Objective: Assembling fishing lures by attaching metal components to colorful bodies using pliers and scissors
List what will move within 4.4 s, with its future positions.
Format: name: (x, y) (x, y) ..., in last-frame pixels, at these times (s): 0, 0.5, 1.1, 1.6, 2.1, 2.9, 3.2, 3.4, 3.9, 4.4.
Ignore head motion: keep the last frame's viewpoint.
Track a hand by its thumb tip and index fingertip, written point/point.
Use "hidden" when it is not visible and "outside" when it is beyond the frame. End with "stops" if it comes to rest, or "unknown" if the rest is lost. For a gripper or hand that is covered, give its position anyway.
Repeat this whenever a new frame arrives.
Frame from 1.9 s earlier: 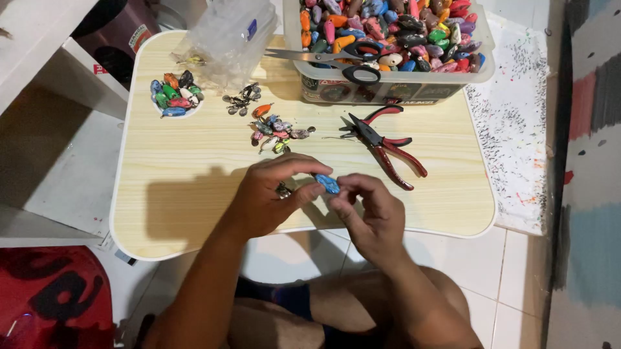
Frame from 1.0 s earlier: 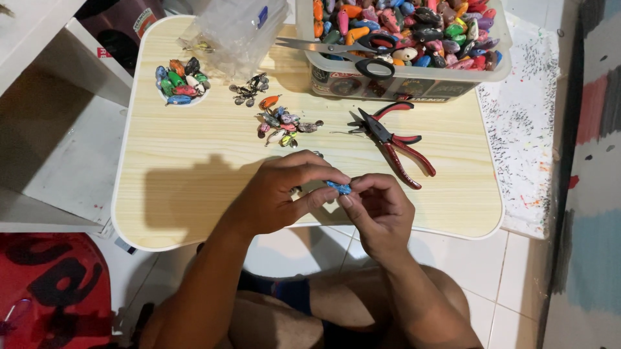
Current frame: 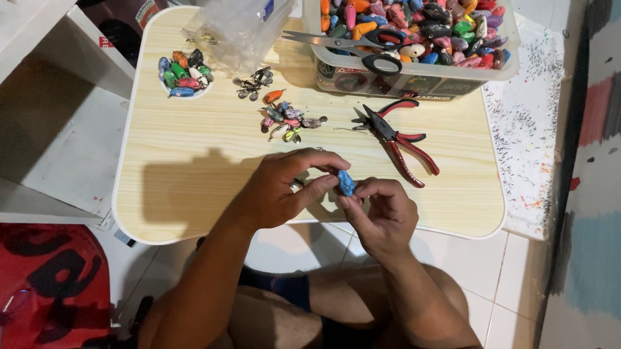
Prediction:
blue lure body: (345, 183) (344, 179) (339, 171) (339, 171) (347, 174) (350, 175) (337, 177) (337, 168) (334, 168) (347, 185)
red-handled long-nose pliers: (391, 139) (391, 139) (391, 139) (391, 139) (391, 139) (391, 139) (391, 139) (391, 140) (416, 156) (399, 194)
left hand: (330, 180)/(342, 165) (332, 178)/(343, 160) (327, 165)/(340, 152) (327, 165)/(340, 155) (333, 177)/(337, 163) (336, 181)/(340, 170) (332, 186)/(344, 165) (331, 178)/(345, 164) (333, 182)/(342, 163) (344, 199)/(357, 177)
right hand: (342, 201)/(360, 194) (340, 198)/(358, 189) (347, 179)/(363, 173) (344, 184)/(360, 177) (350, 186)/(361, 165) (355, 186)/(365, 170) (376, 171)/(387, 152) (403, 175)/(410, 146) (412, 178)/(415, 166) (406, 204)/(399, 190)

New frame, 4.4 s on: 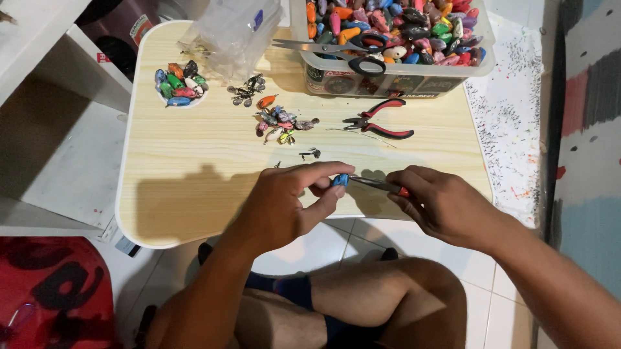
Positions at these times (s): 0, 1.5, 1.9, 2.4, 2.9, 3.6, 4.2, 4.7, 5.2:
blue lure body: (340, 180) (317, 164) (315, 151) (324, 155) (335, 167) (333, 174) (333, 176) stops
red-handled long-nose pliers: (390, 188) (380, 181) (390, 131) (388, 134) (384, 139) stops
left hand: (337, 193)/(348, 173) (317, 174)/(329, 153) (310, 162)/(310, 148) (319, 163)/(324, 148) (332, 172)/(338, 160) (331, 179)/(342, 161) (328, 183)/(340, 158) (320, 172)/(333, 159) (322, 174)/(336, 162)
right hand: (398, 198)/(391, 185) (387, 191)/(384, 181) (383, 148)/(396, 130) (381, 147)/(403, 122) (347, 178)/(347, 161) (344, 184)/(347, 171) (337, 194)/(347, 180) (333, 201)/(352, 192) (332, 199)/(352, 189)

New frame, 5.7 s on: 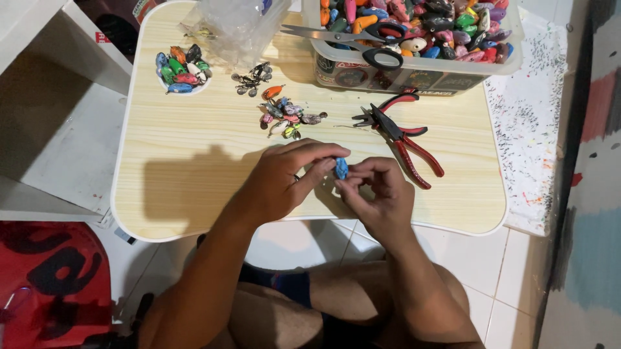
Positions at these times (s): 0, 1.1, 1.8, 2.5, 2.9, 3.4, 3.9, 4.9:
blue lure body: (341, 169) (343, 169) (335, 163) (277, 114) stops
metal hook with spinner blade: (320, 145) (320, 145) (320, 145) (320, 145) (320, 145) (306, 148) (314, 152) (318, 127)
left hand: (329, 164)/(345, 151) (337, 173)/(336, 162) (323, 168)/(325, 158) (265, 122)/(266, 112) (287, 145)/(286, 136) (301, 155)/(299, 142) (314, 160)/(320, 147) (314, 133)/(320, 122)
right hand: (338, 183)/(357, 167) (339, 182)/(346, 159) (341, 180)/(348, 161) (349, 166)/(352, 153) (333, 165)/(339, 144) (318, 152)/(323, 142) (327, 158)/(331, 152) (356, 151)/(360, 140)

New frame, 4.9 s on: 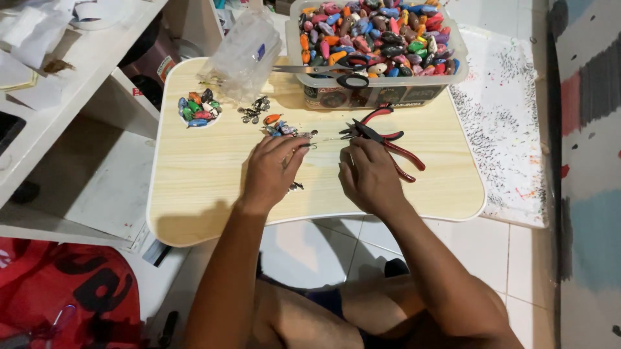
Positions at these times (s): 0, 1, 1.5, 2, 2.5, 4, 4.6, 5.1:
metal hook with spinner blade: (307, 145) (314, 146) (304, 147) (304, 152) (307, 144) (299, 148) (317, 158) (330, 162)
thin metal wire: (340, 139) (331, 178) (334, 178) (331, 183) (336, 180) (353, 154) hidden hidden
left hand: (304, 150)/(308, 141) (308, 150)/(314, 144) (297, 147)/(302, 142) (303, 154)/(303, 140) (305, 151)/(305, 137) (300, 152)/(299, 141) (313, 162)/(321, 153) (327, 167)/(335, 159)
right hand: (341, 162)/(344, 153) (331, 175)/(337, 174) (334, 177)/(343, 177) (329, 183)/(336, 179) (343, 182)/(342, 179) (316, 194)/(314, 192) (423, 159)/(415, 155) (422, 169)/(412, 168)

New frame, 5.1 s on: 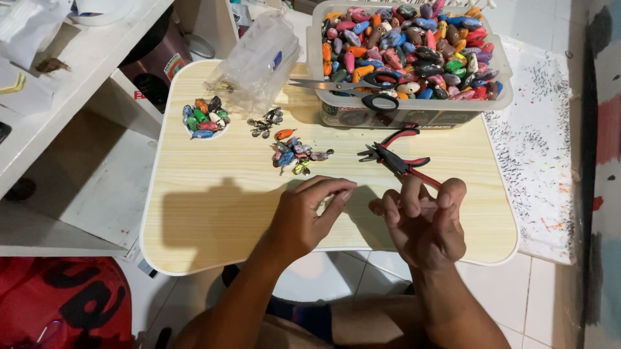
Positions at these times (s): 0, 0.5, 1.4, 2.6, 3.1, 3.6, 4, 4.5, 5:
metal hook with spinner blade: (350, 189) (349, 188) (345, 189) (349, 191) (355, 202) (349, 195) (346, 201) (344, 197) (344, 192)
thin metal wire: hidden hidden (401, 213) (361, 199) (360, 203) (355, 196) (351, 203) (350, 200) (349, 194)
left hand: (347, 196)/(357, 187) (344, 195)/(354, 186) (342, 194)/(349, 185) (345, 200)/(345, 166) (353, 212)/(358, 181) (345, 194)/(345, 190) (341, 197)/(340, 202) (343, 199)/(344, 201) (345, 202)/(343, 198)
right hand: (459, 207)/(446, 206) (456, 215)/(444, 213) (444, 229)/(435, 224) (415, 246)/(409, 238) (366, 210)/(358, 201) (361, 197)/(361, 191) (355, 202)/(354, 199) (353, 201)/(351, 197) (358, 199)/(347, 193)

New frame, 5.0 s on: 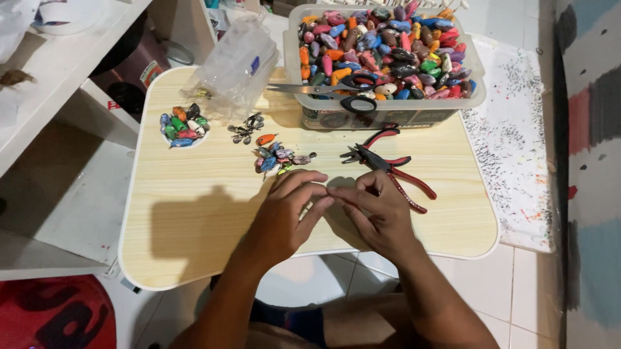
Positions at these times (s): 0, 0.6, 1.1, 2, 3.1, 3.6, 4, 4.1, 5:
metal hook with spinner blade: (329, 193) (329, 197) (329, 197) (328, 197) (329, 194) hidden hidden hidden (316, 191)
thin metal wire: (334, 195) (339, 197) (352, 200) (352, 201) (352, 198) hidden hidden hidden (336, 190)
dark gray lure body: hidden hidden hidden hidden (422, 109) (342, 191) (341, 195) (341, 195) hidden
left hand: (330, 203)/(328, 199) (326, 197)/(328, 193) (328, 192)/(330, 192) (326, 192)/(328, 193) (325, 192)/(327, 192) (337, 209)/(339, 180) (333, 205)/(340, 185) (327, 200)/(340, 183) (272, 180)/(270, 156)
right hand: (343, 199)/(332, 194) (358, 201)/(353, 192) (415, 135)/(420, 120) (407, 111)/(412, 94) (420, 114)/(455, 97) (339, 204)/(370, 180) (336, 206)/(364, 180) (336, 206)/(365, 179) (349, 197)/(363, 168)

